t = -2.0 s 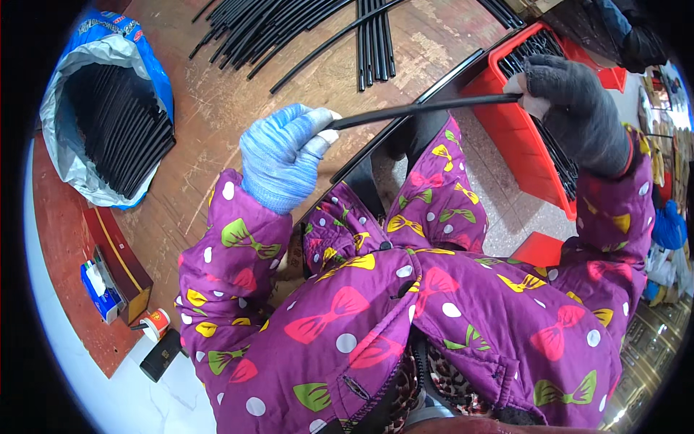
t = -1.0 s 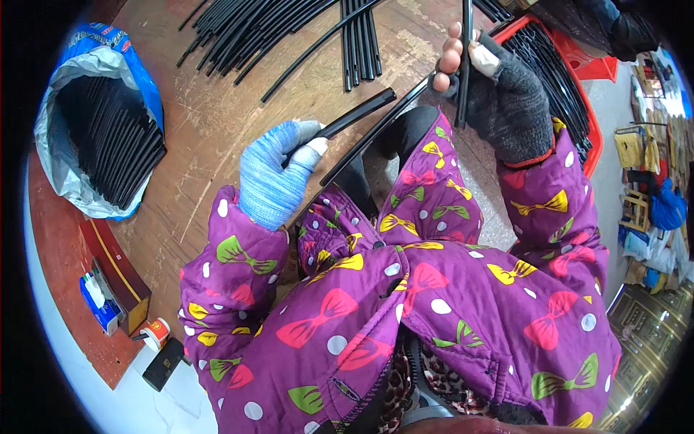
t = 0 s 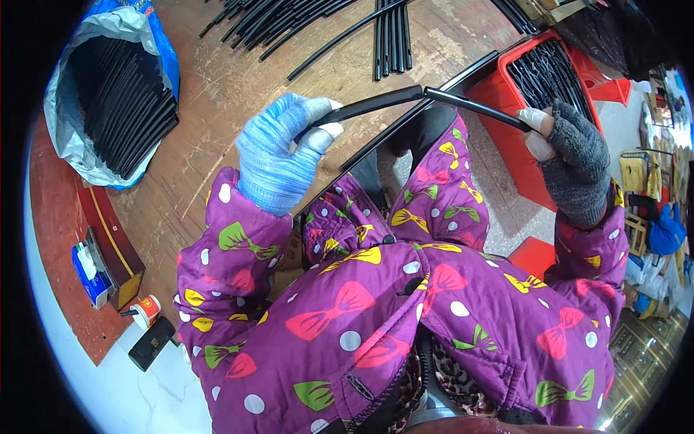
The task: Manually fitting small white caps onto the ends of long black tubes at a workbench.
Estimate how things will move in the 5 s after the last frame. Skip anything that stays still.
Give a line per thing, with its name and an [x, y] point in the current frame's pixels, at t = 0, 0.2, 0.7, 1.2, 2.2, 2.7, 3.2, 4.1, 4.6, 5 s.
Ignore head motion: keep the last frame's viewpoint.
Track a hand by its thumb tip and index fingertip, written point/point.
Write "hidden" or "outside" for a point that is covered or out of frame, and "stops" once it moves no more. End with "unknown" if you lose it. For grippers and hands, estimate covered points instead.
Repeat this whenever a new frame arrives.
wide black tube: [352, 110] [352, 113] [347, 127] [332, 111] [338, 136] [262, 137] [308, 140] hidden hidden hidden
short black tube: [493, 113] [490, 116] [491, 116] [487, 100] [469, 140] [415, 142] [438, 112] [403, 14] [388, 18] [425, 21]
long curved black tube: [345, 34] [345, 34] [345, 34] [345, 34] [345, 34] [345, 34] [345, 34] [384, 18] hidden hidden
left hand: [334, 131]/[333, 108] [328, 131]/[330, 108] [329, 142]/[336, 115] [319, 130]/[321, 106] [322, 142]/[328, 118] [355, 151]/[364, 128] [392, 150]/[397, 127] [345, 42]/[358, 14] [329, 27]/[332, 8] [341, 29]/[349, 13]
right hand: [534, 138]/[537, 117] [532, 140]/[534, 122] [534, 132]/[527, 110] [532, 138]/[531, 107] [525, 151]/[517, 133] [462, 162]/[446, 135] [443, 147]/[438, 125] [411, 50]/[423, 44] [386, 36]/[417, 36] [426, 47]/[445, 49]

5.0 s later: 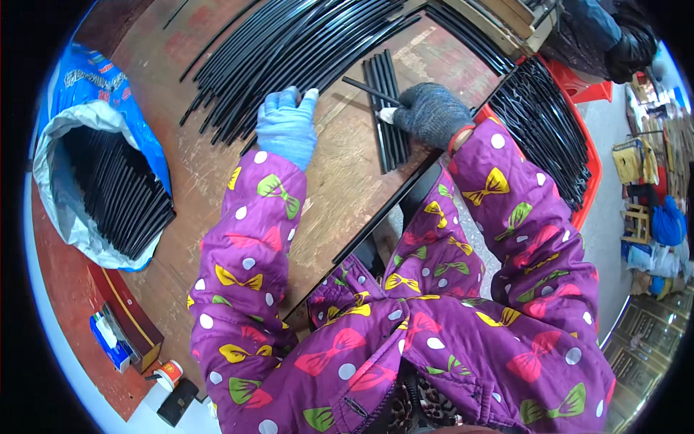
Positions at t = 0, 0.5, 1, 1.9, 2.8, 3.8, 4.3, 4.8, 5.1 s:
short black tube: [382, 94] [402, 105] stops
short black tube: hidden hidden [447, 48] [443, 81] [435, 161] [420, 193] hidden hidden hidden
wide black tube: hidden hidden hidden hidden [339, 176] [355, 201] [358, 223] [416, 192] hidden
left hand: [306, 109]/[312, 92] [302, 109]/[299, 100] [320, 125]/[315, 112] [351, 152]/[365, 131] [335, 184]/[334, 158] [363, 207]/[374, 183] [380, 223]/[382, 196] [338, 222]/[337, 211] [331, 214]/[334, 208]
right hand: [388, 116]/[407, 111] [487, 69]/[489, 58] [459, 74]/[468, 68] [443, 143]/[445, 141] [460, 185]/[456, 157] [467, 194]/[451, 169] [423, 236]/[416, 180] [527, 155]/[512, 146] [468, 124]/[470, 119]

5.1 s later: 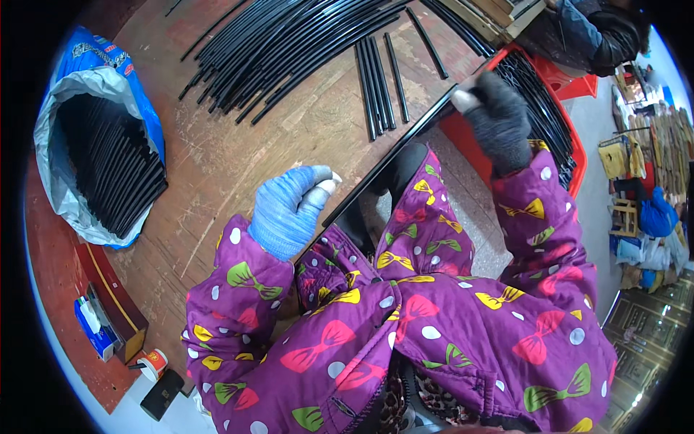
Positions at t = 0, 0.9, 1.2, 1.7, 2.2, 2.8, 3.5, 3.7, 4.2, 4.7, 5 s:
short black tube: [397, 77] [397, 77] [397, 77] [397, 77] [397, 77] [409, 64] [486, 79] [493, 86] [529, 106] [541, 127] hidden
short black tube: [428, 42] [428, 42] [448, 41] [440, 67] [398, 86] hidden hidden hidden hidden hidden hidden
wide black tube: hidden hidden hidden hidden hidden [343, 117] [356, 136] [357, 138] [365, 155] [382, 158] [411, 155]
left hand: [327, 183]/[330, 177] [253, 83]/[252, 71] [266, 90]/[265, 78] [291, 93]/[289, 81] [340, 98]/[350, 75] [332, 131]/[332, 115] [341, 151]/[340, 130] [343, 154]/[342, 133] [343, 173]/[354, 154] [359, 182]/[368, 155] [367, 186]/[368, 162]
right hand: [467, 95]/[468, 91] [468, 58]/[476, 54] [458, 64]/[472, 64] [446, 105]/[451, 113] [414, 149]/[419, 151] [416, 89]/[429, 74] [479, 86]/[472, 76] [486, 94]/[479, 79] [513, 108]/[524, 89] [473, 157]/[486, 112] [501, 150]/[510, 71]

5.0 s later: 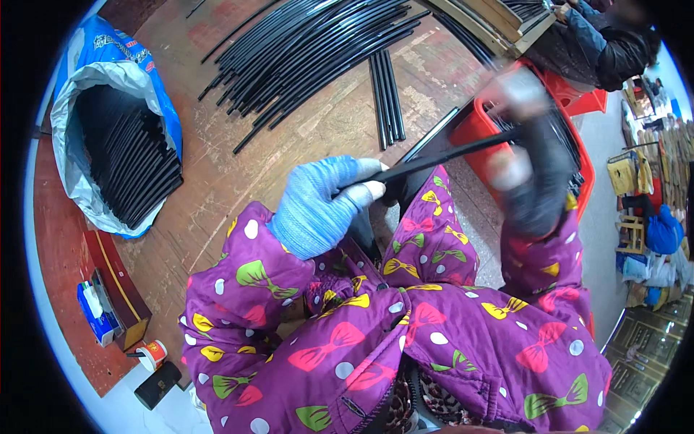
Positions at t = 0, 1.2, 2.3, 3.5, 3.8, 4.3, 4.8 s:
bunch of wide black tubes: hidden [464, 42] [464, 42] [462, 45] [465, 48] [396, 84] [376, 124]
long black tube: [399, 163] [394, 158] [383, 184] stops
left hand: [374, 192]/[376, 170] [340, 183]/[349, 176] [266, 91]/[262, 80] [311, 130]/[313, 118] [322, 134]/[325, 122] [375, 158]/[390, 128] [378, 204]/[398, 166]
right hand: [499, 160]/[510, 85] [457, 107]/[467, 111] [391, 121]/[410, 115] [480, 71]/[488, 63] [481, 71]/[484, 71] [432, 137]/[414, 149] [416, 192]/[404, 215]

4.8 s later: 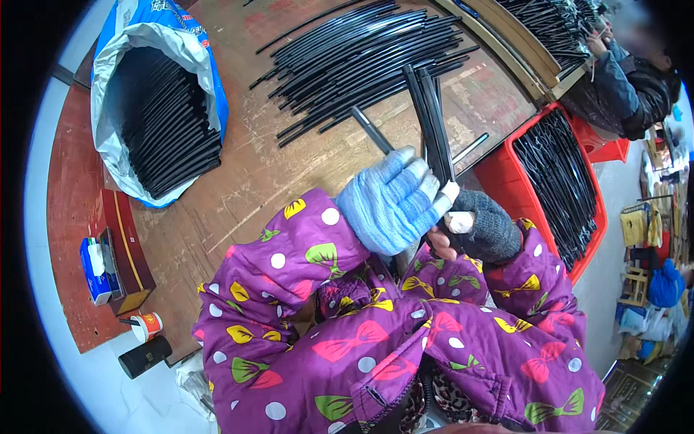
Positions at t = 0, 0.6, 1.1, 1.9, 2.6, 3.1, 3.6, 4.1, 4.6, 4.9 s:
bunch of wide black tubes: [434, 146] [379, 170] [339, 171] [345, 183] [325, 166] [335, 169] [309, 164] [265, 167] [283, 176] [275, 175]
bunch of short black tubes: [435, 119] [435, 119] [435, 119] [464, 114] [411, 197] [401, 224] [402, 220] [383, 183] [410, 176] [403, 175]
left hand: [420, 215]/[446, 186] [394, 185]/[396, 171] [347, 169]/[353, 163] [355, 187]/[357, 179] [353, 171]/[355, 163] [361, 177]/[364, 162] [337, 162]/[338, 154] [288, 159]/[291, 148] [316, 174]/[315, 161] [310, 171]/[306, 162]
right hand: [457, 210]/[440, 229] [392, 240]/[383, 245] [447, 116]/[459, 106] [461, 100]/[457, 103] [412, 198]/[407, 195] [412, 222]/[392, 226] [415, 187]/[385, 203] [484, 166]/[446, 158] [454, 182]/[440, 161] [464, 180]/[443, 182]

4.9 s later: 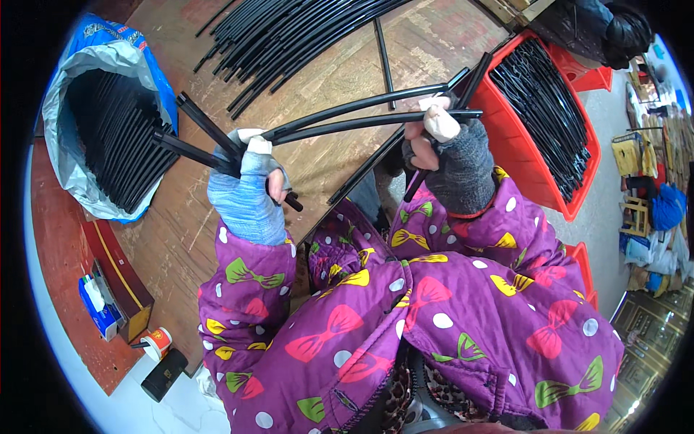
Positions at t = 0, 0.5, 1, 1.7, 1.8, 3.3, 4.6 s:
bunch of wide black tubes: [228, 155] [284, 128] [325, 136] [219, 128] [222, 133] [288, 156] [346, 157]
bunch of short black tubes: [363, 114] [369, 162] [355, 153] [310, 134] [317, 132] [457, 77] [511, 78]
left hand: [258, 138]/[254, 131] [337, 128]/[330, 119] [365, 154]/[349, 152] [258, 110]/[257, 99] [264, 113]/[263, 103] [304, 158]/[300, 146] [352, 175]/[334, 160]
right hand: [440, 107]/[416, 117] [365, 183]/[387, 172] [359, 182]/[370, 164] [368, 190]/[370, 208] [362, 201]/[359, 214] [520, 42]/[487, 37] [595, 35]/[555, 12]

